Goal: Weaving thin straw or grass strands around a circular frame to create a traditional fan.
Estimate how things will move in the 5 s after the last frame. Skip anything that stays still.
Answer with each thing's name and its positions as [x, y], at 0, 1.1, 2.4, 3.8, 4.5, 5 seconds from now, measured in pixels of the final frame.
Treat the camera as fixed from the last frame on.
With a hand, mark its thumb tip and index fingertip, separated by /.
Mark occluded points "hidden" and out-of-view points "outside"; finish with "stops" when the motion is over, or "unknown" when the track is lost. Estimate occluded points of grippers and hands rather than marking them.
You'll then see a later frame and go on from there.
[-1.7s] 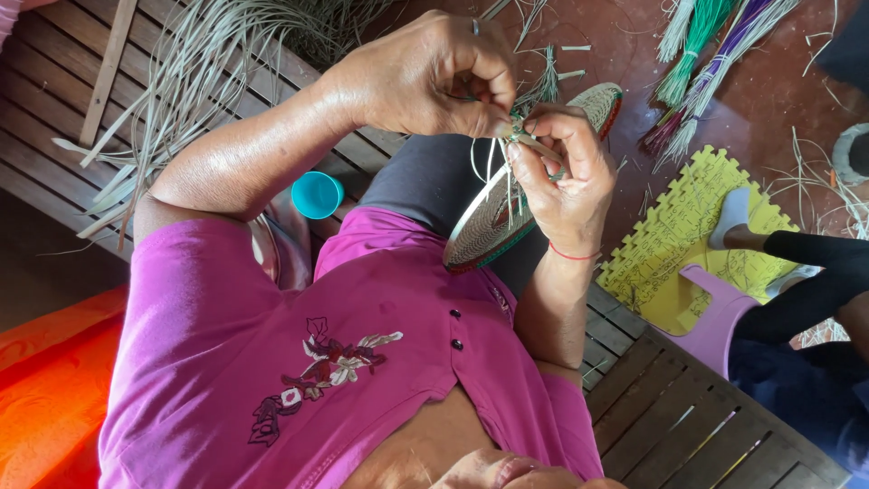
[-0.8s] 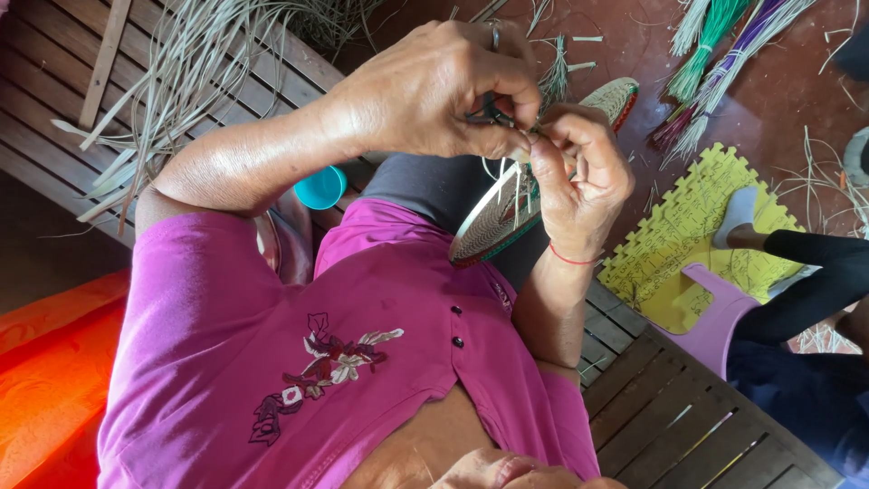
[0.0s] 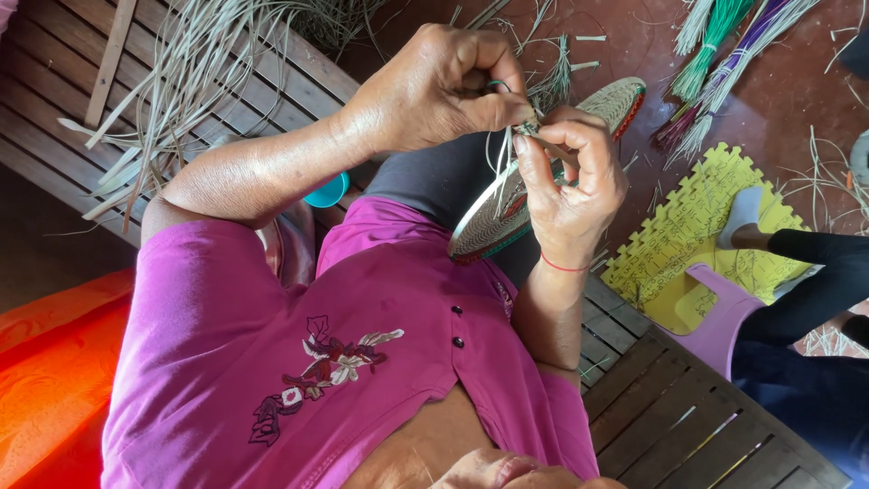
left hand: [529, 109]/[515, 108] [521, 95]/[501, 99] [516, 105]/[502, 107] [515, 104]/[504, 100] [518, 90]/[512, 93] [517, 103]/[517, 103]
right hand: [525, 132]/[543, 138] [522, 127]/[540, 137] [519, 128]/[540, 138] [512, 131]/[534, 135] [516, 123]/[529, 126] [524, 132]/[543, 109]

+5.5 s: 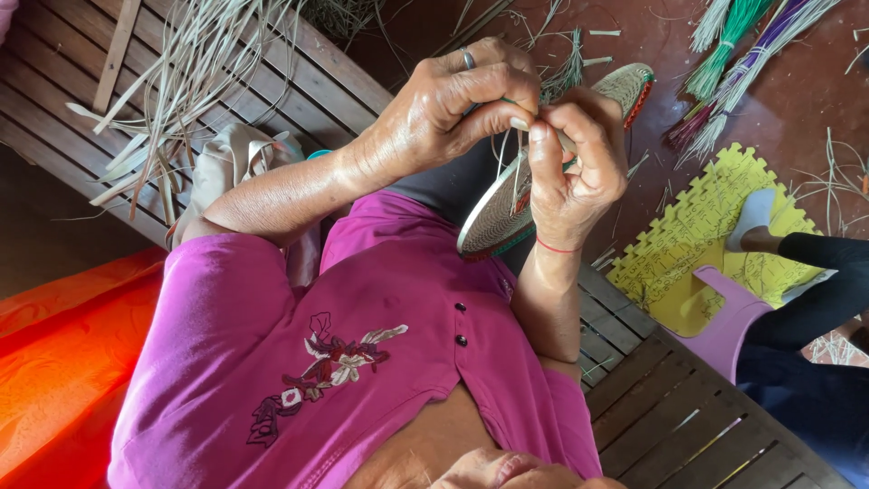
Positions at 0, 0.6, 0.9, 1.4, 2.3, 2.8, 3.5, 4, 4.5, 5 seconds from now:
small weaving awl: [563, 141] [563, 144] [547, 132] [546, 134] [546, 134] [545, 130] [559, 143] hidden hidden hidden
left hand: [521, 120]/[532, 113] [516, 114]/[511, 109] [513, 93]/[497, 97] [507, 91]/[492, 95] [502, 94]/[492, 98] [515, 103]/[499, 96] [532, 116]/[517, 103] [553, 154]/[565, 114] [552, 152]/[571, 114] [550, 154]/[574, 111]
right hand: [543, 118]/[542, 114] [553, 126]/[552, 125] [522, 113]/[536, 120] [521, 111]/[532, 122] [522, 114]/[536, 127] [512, 113]/[537, 118] [536, 120]/[543, 123] [572, 168]/[578, 171] [579, 168]/[583, 178] [577, 171]/[581, 181]

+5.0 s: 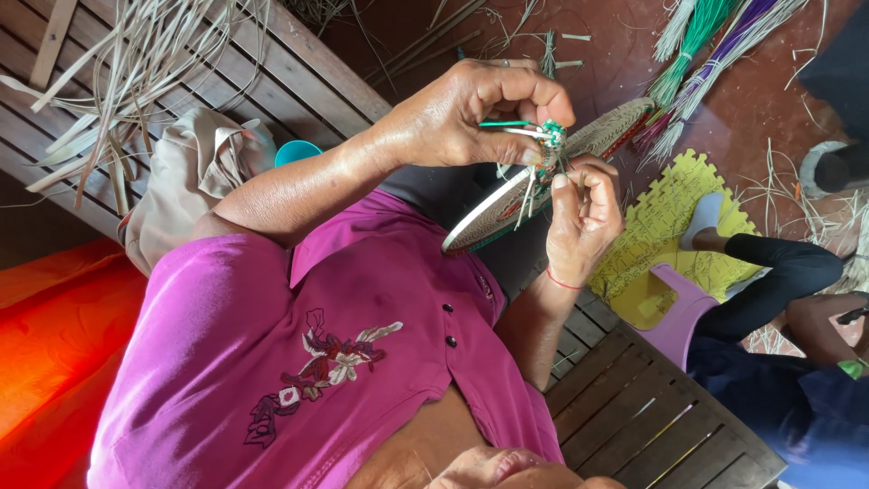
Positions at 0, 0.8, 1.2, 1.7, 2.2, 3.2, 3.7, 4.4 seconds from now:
round woven straw fan: [538, 179] [526, 171] [526, 172] [527, 173] [529, 172] [526, 181] [525, 189] [522, 195]
left hand: [545, 162]/[568, 121] [536, 99]/[561, 94] [537, 98]/[562, 94] [542, 105]/[565, 98] [555, 109]/[561, 107] [538, 120]/[561, 113] [535, 125]/[571, 120] [535, 139]/[523, 146]
right hand: [562, 177]/[565, 187] [552, 146]/[552, 137] [547, 142]/[550, 130] [554, 138]/[556, 127] [550, 133]/[554, 132] [549, 146]/[557, 146] [541, 150]/[554, 153] [535, 153]/[548, 159]

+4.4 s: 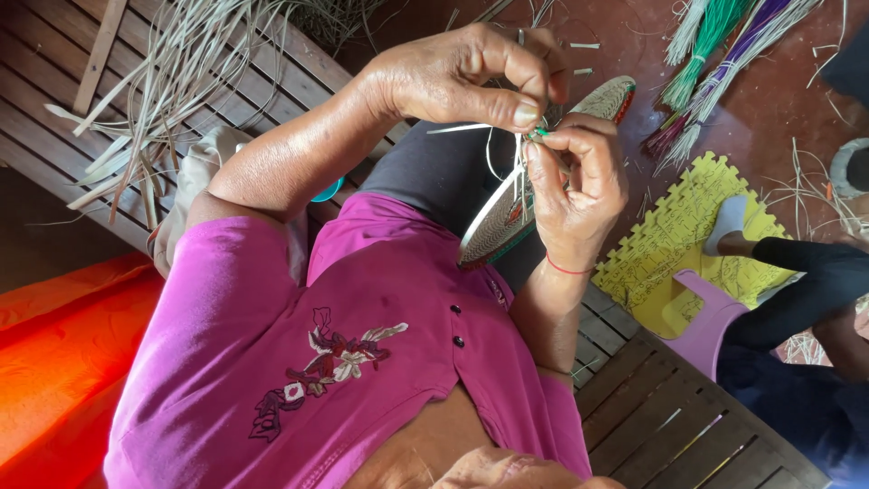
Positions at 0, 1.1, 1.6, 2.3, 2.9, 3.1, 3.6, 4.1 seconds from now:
left hand: [532, 119]/[522, 131] [503, 101]/[496, 99] [487, 90]/[495, 96] [507, 110]/[503, 104] [507, 118]/[507, 100] [510, 122]/[509, 102] [533, 137]/[522, 111] [512, 130]/[550, 108]
right hand: [535, 138]/[549, 144] [521, 123]/[533, 128] [520, 116]/[532, 128] [516, 120]/[535, 138] [513, 122]/[535, 126] [514, 120]/[531, 128] [531, 126]/[537, 133] [547, 139]/[550, 154]

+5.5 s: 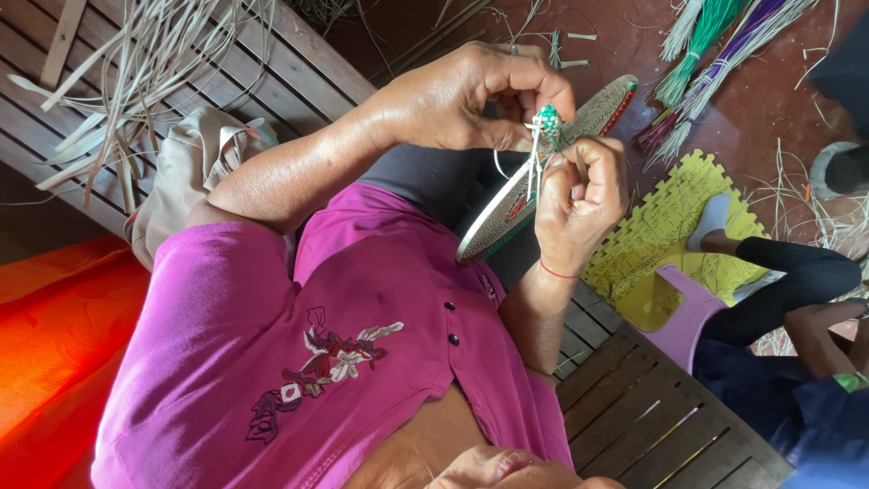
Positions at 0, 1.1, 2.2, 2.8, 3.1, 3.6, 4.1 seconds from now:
round woven straw fan: [530, 174] [533, 171] [543, 170] [544, 157] [537, 179] [536, 189] [535, 198]
left hand: [539, 146]/[570, 116] [546, 85]/[564, 83] [546, 93]/[570, 84] [559, 103]/[574, 94] [562, 118]/[575, 107] [559, 127]/[584, 102] [558, 118]/[591, 98]
right hand: [566, 164]/[565, 168] [554, 132]/[550, 123] [558, 128]/[560, 119] [561, 132]/[567, 128] [559, 138]/[566, 143] [567, 141]/[573, 144] [554, 146]/[588, 144]

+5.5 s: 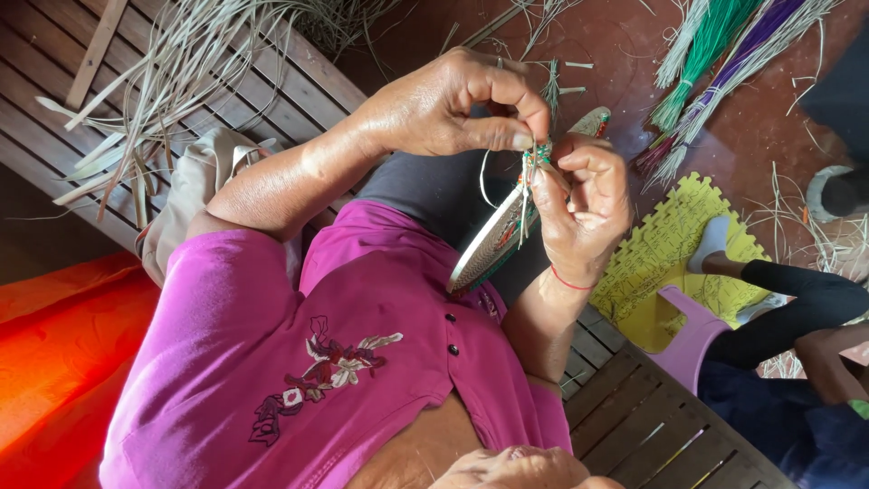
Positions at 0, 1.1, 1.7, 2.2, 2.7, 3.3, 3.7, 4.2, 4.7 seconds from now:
round woven straw fan: [516, 206] [513, 206] [508, 206] [504, 200] stops
small weaving awl: [557, 178] [547, 178] [542, 178] [531, 173] [532, 171] stops
left hand: [534, 144]/[545, 136] [500, 167]/[523, 180] [508, 164]/[533, 167] [508, 155]/[497, 153] [490, 137]/[477, 135] [487, 128]/[477, 131] [488, 132]/[484, 129] [489, 136]/[483, 135] [505, 145]/[498, 136]
right hand: [542, 168]/[565, 164] [531, 168]/[553, 164] [525, 170]/[549, 160] [515, 165]/[532, 158] [511, 157]/[523, 166] [514, 158]/[527, 166] [512, 155]/[531, 168] [512, 160]/[530, 172] [509, 158]/[527, 163]

